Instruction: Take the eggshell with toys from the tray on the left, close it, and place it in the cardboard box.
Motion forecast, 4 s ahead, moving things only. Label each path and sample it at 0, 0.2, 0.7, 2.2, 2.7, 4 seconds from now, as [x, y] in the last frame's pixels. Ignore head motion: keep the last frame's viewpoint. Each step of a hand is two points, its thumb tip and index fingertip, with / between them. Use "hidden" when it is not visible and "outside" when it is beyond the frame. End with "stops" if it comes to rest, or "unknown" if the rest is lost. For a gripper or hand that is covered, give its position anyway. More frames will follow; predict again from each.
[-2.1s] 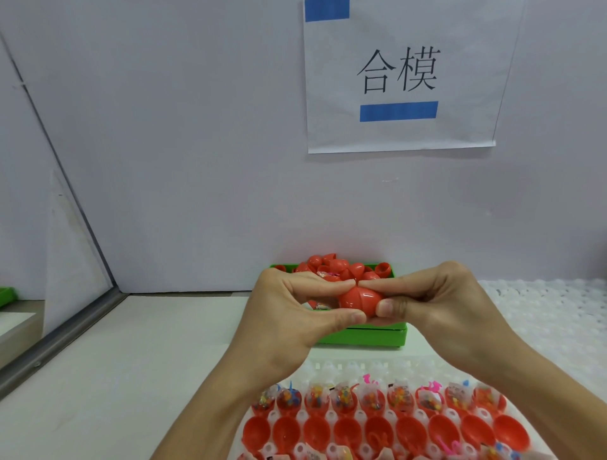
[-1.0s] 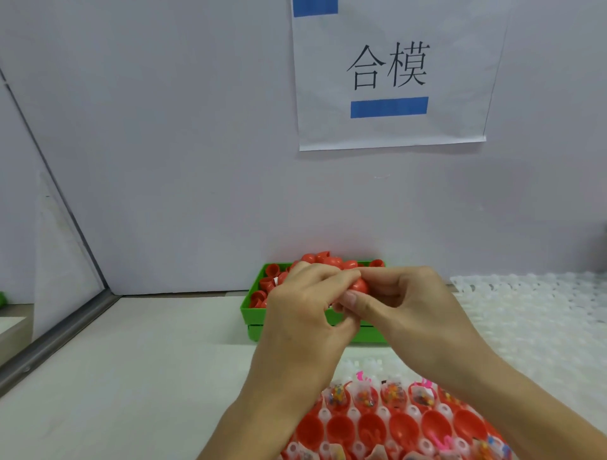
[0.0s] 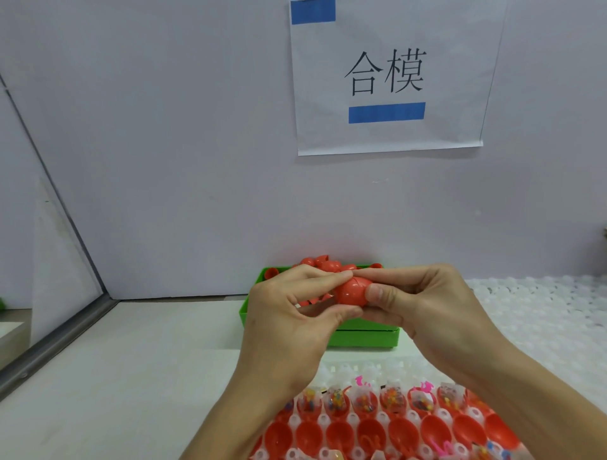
red plastic toy egg: [354, 291] [354, 292] [348, 296] [358, 294] [361, 303] [345, 294]
left hand: [358, 308]/[358, 268] [359, 307]/[358, 268] [342, 306]/[352, 275] [367, 294]/[365, 264] [363, 299]/[369, 274] [340, 302]/[358, 280]
right hand: [366, 295]/[349, 278] [364, 295]/[347, 279] [359, 295]/[344, 278] [356, 295]/[331, 272] [355, 313]/[334, 275] [354, 292]/[343, 284]

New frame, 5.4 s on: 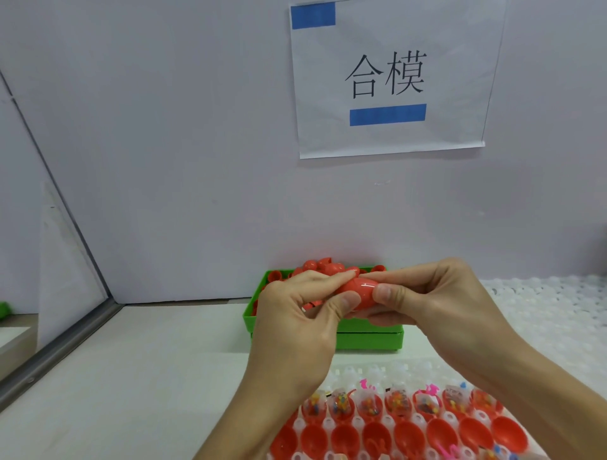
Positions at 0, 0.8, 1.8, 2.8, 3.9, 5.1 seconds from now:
left hand: [359, 291]/[366, 270] [346, 297]/[354, 270] [347, 284]/[359, 262] [368, 288]/[372, 266] [373, 294]/[381, 257] [365, 307]/[360, 261]
right hand: [372, 294]/[353, 280] [362, 292]/[352, 278] [359, 305]/[346, 274] [349, 272]/[332, 292] [366, 254]/[321, 298] [372, 287]/[357, 278]

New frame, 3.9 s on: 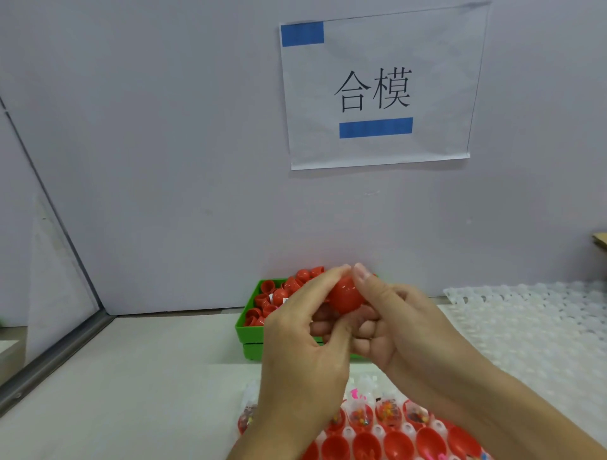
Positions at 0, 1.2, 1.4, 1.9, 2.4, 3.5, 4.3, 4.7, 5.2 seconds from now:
left hand: [360, 305]/[366, 269] [353, 317]/[347, 273] [343, 316]/[348, 271] [365, 321]/[339, 299] [356, 325]/[343, 300] [368, 329]/[348, 293] [342, 306]/[349, 273] [325, 308]/[346, 276] [326, 309]/[347, 277]
right hand: [351, 267]/[309, 310] [358, 298]/[345, 289] [357, 300]/[345, 292] [360, 299]/[347, 287] [355, 303]/[348, 298] [357, 298]/[352, 294] [361, 302]/[347, 280] [353, 302]/[343, 283] [359, 306]/[345, 285]

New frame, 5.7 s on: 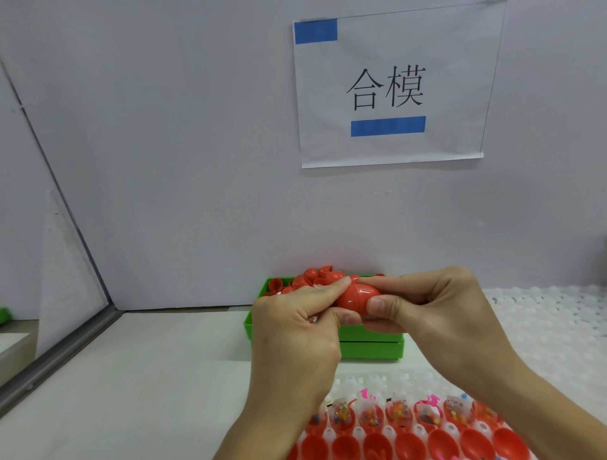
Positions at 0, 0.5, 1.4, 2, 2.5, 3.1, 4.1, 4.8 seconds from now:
red plastic toy egg: [358, 299] [356, 299] [369, 306] [361, 284] [359, 299] [351, 290] [354, 289] [354, 296]
left hand: [328, 307]/[359, 280] [348, 309]/[361, 280] [360, 327]/[373, 280] [378, 309]/[362, 264] [353, 314]/[364, 283] [355, 305]/[355, 272] [354, 305]/[348, 277] [355, 300]/[358, 291]
right hand: [362, 306]/[354, 288] [358, 303]/[343, 283] [365, 315]/[345, 302] [375, 287]/[358, 269] [362, 307]/[360, 297] [364, 299]/[352, 283] [365, 295]/[359, 274] [369, 295]/[352, 287]

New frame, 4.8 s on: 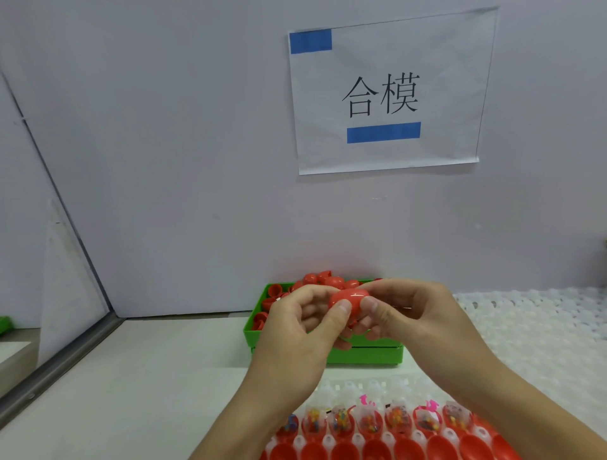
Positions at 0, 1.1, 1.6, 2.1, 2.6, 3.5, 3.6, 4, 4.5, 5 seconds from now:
red plastic toy egg: [350, 304] [366, 281] [373, 282] [341, 299] [317, 269] [336, 281] [336, 281] hidden hidden hidden
red eggshell with toy packet and blue piece: [497, 438] [497, 438] [497, 438] [497, 438] [497, 438] [497, 438] [497, 438] [497, 438] [496, 432] [494, 397]
left hand: [351, 307]/[355, 297] [385, 303]/[369, 272] [386, 302]/[375, 276] [331, 284]/[340, 286] [307, 270]/[315, 273] [357, 297]/[329, 277] [349, 300]/[332, 283] [449, 420]/[442, 418] [513, 440]/[474, 407] [510, 396]/[487, 375]
right hand: [364, 302]/[349, 294] [398, 281]/[362, 264] [389, 278]/[369, 272] [344, 308]/[335, 288] [325, 267]/[329, 276] [370, 270]/[368, 274] [386, 274]/[374, 275] [491, 372]/[481, 382] [543, 386]/[507, 371] [532, 372]/[509, 360]

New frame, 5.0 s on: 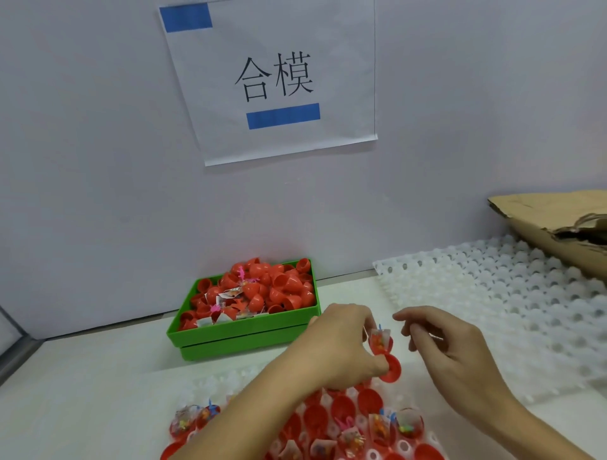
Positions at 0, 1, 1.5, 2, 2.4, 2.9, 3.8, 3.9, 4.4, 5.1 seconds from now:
red eggshell with toy packet and blue piece: [384, 354] [270, 320] [252, 329] [256, 323] [253, 337] [251, 328] [251, 328] [252, 328] [253, 318] [256, 305]
left hand: [393, 351]/[380, 336] [256, 319]/[271, 319] [261, 326]/[263, 308] [269, 322]/[269, 306] [264, 306]/[265, 314] [258, 308]/[268, 311] [254, 309]/[262, 319] [257, 305]/[263, 318] [272, 321]/[263, 303] [263, 319]/[253, 296]
right hand: [414, 327]/[393, 322] [284, 323]/[279, 314] [260, 340]/[263, 330] [266, 316]/[262, 308] [261, 327]/[255, 315] [260, 320]/[257, 313] [265, 307]/[256, 309] [263, 315]/[258, 308] [269, 310]/[268, 306] [273, 308]/[269, 293]

